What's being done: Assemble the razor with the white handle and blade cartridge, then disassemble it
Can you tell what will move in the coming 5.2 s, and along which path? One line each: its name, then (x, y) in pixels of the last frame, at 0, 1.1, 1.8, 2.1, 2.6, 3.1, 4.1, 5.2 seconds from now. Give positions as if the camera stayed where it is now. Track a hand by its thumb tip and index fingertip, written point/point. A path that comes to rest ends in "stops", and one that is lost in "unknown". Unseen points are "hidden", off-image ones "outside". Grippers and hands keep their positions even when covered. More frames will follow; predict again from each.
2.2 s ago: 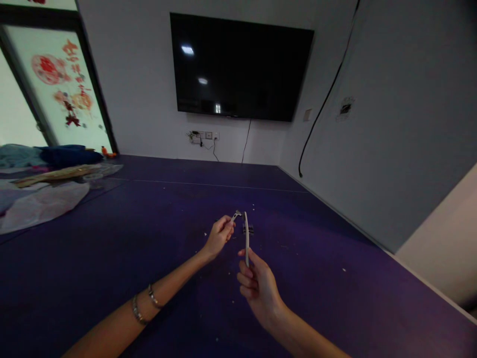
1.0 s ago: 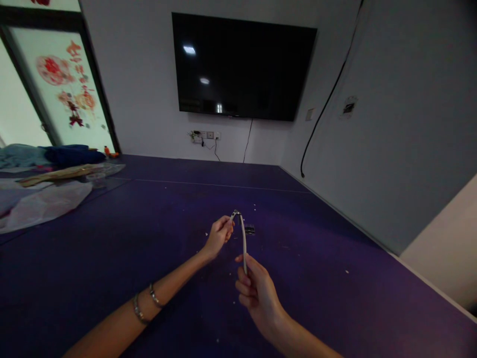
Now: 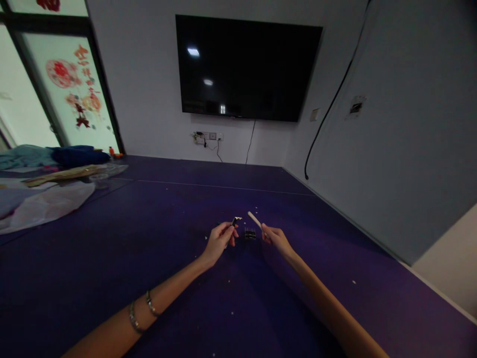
metal razor handle with dark grip: (232, 227) (236, 232) (239, 239) (238, 242) (238, 234) (235, 233) stops
curved white handle: (259, 224) (258, 229) (256, 229) (256, 228) (254, 216) (257, 221) (259, 225) (248, 219)
left hand: (236, 226)/(238, 228) (240, 230)/(242, 233) (241, 233)/(244, 241) (242, 235)/(244, 242) (240, 232)/(244, 239) (238, 232)/(241, 237) (236, 231)/(238, 236) (238, 230)/(240, 228)
right hand: (263, 224)/(264, 238) (261, 229)/(262, 243) (260, 228)/(262, 241) (260, 228)/(261, 241) (261, 222)/(256, 231) (272, 226)/(263, 223) (272, 231)/(263, 229) (251, 230)/(249, 233)

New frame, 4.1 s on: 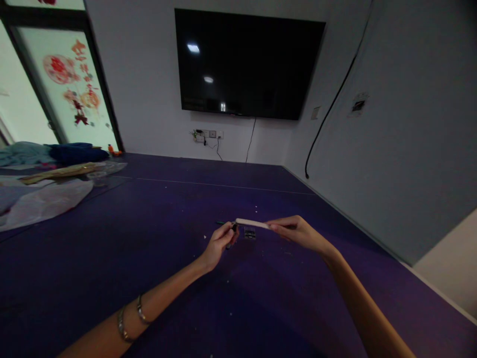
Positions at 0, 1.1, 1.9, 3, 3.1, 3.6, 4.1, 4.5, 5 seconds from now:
curved white handle: (258, 225) (247, 219) (237, 242) (234, 242) (233, 244) (241, 239) (242, 244) stops
right hand: (272, 231)/(263, 229) (250, 230)/(248, 233) (237, 254)/(232, 262) (235, 254)/(231, 263) (234, 255)/(230, 264) (241, 253)/(234, 261) (241, 253)/(236, 260) (239, 257)/(233, 264) (239, 257)/(234, 262)

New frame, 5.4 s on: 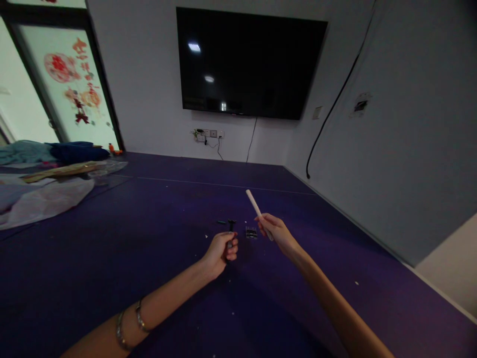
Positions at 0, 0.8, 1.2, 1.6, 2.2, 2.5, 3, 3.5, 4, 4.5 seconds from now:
metal razor handle with dark grip: (231, 235) (232, 242) (234, 242) (232, 242) (232, 241) (233, 241) (233, 242) (231, 228) stops
curved white handle: (259, 214) (247, 230) (248, 229) (248, 231) (249, 231) (249, 232) (247, 232) (269, 211) (259, 232) (242, 251)
left hand: (235, 235)/(236, 235) (235, 243)/(236, 242) (237, 245)/(238, 243) (236, 244)/(237, 242) (237, 243)/(236, 242) (237, 243)/(236, 242) (239, 244)/(238, 244) (238, 230)/(236, 230) (234, 224)/(234, 222) (235, 224)/(234, 223)
right hand: (260, 217)/(256, 222) (254, 230)/(252, 235) (255, 231)/(252, 235) (256, 232)/(253, 236) (257, 232)/(254, 236) (256, 232)/(254, 237) (255, 231)/(252, 236) (267, 216)/(263, 214) (258, 230)/(259, 240) (243, 244)/(246, 247)

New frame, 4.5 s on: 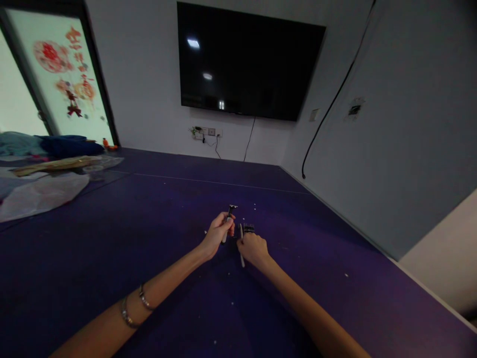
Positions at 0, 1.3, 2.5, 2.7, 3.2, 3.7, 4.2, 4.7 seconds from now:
metal razor handle with dark grip: (227, 222) (230, 226) (229, 227) (231, 228) (240, 233) stops
black razor blade cartridge: hidden (248, 229) (250, 219) (249, 216) (245, 214) (242, 217) stops
left hand: (235, 220)/(234, 219) (236, 226)/(236, 225) (235, 226)/(235, 226) (235, 225)/(237, 225) (246, 238)/(239, 233) stops
right hand: (242, 240)/(244, 243) (251, 229)/(248, 227) (255, 221)/(249, 218) (255, 219)/(250, 212) (253, 216)/(247, 206) (250, 218)/(243, 208) (250, 219)/(243, 209) (251, 219)/(248, 211)

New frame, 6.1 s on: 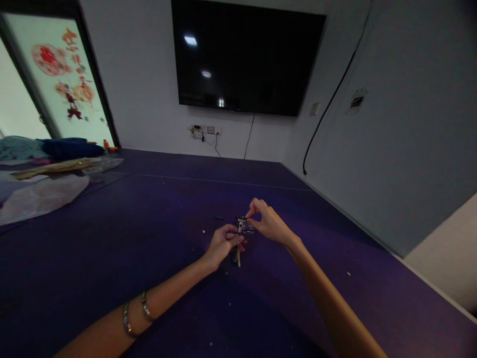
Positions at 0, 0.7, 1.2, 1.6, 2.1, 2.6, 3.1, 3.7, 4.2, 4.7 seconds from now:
metal razor handle with dark grip: (238, 238) (238, 236) (236, 235) (234, 231) (231, 231) (230, 231) (230, 229) (230, 229) (230, 228) (227, 225)
black razor blade cartridge: (241, 218) (240, 216) (239, 216) (235, 216) (235, 217) (233, 215) stops
left hand: (246, 237)/(239, 233) (245, 236)/(245, 233) (245, 235)/(246, 230) (239, 224)/(240, 236) (236, 225)/(237, 236) (235, 227)/(238, 234) (233, 226)/(237, 234) stops
right hand: (253, 220)/(253, 216) (251, 218)/(251, 214) (250, 218)/(251, 215) (245, 218)/(246, 216) (244, 218)/(246, 216) (243, 218)/(246, 214) (241, 220)/(242, 217) (242, 220)/(236, 215) (240, 218)/(238, 214) (239, 217)/(238, 214)

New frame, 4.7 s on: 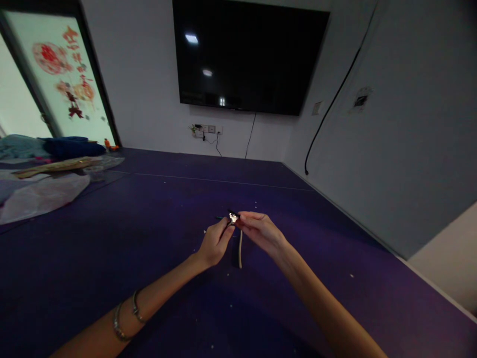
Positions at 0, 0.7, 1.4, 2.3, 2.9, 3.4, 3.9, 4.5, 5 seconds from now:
metal razor handle with dark grip: (229, 226) (229, 225) (231, 225) (236, 230) (236, 231) (235, 230) (236, 230) stops
left hand: (233, 227)/(238, 227) (233, 226)/(236, 229) (233, 228)/(238, 223) (238, 228)/(240, 239) stops

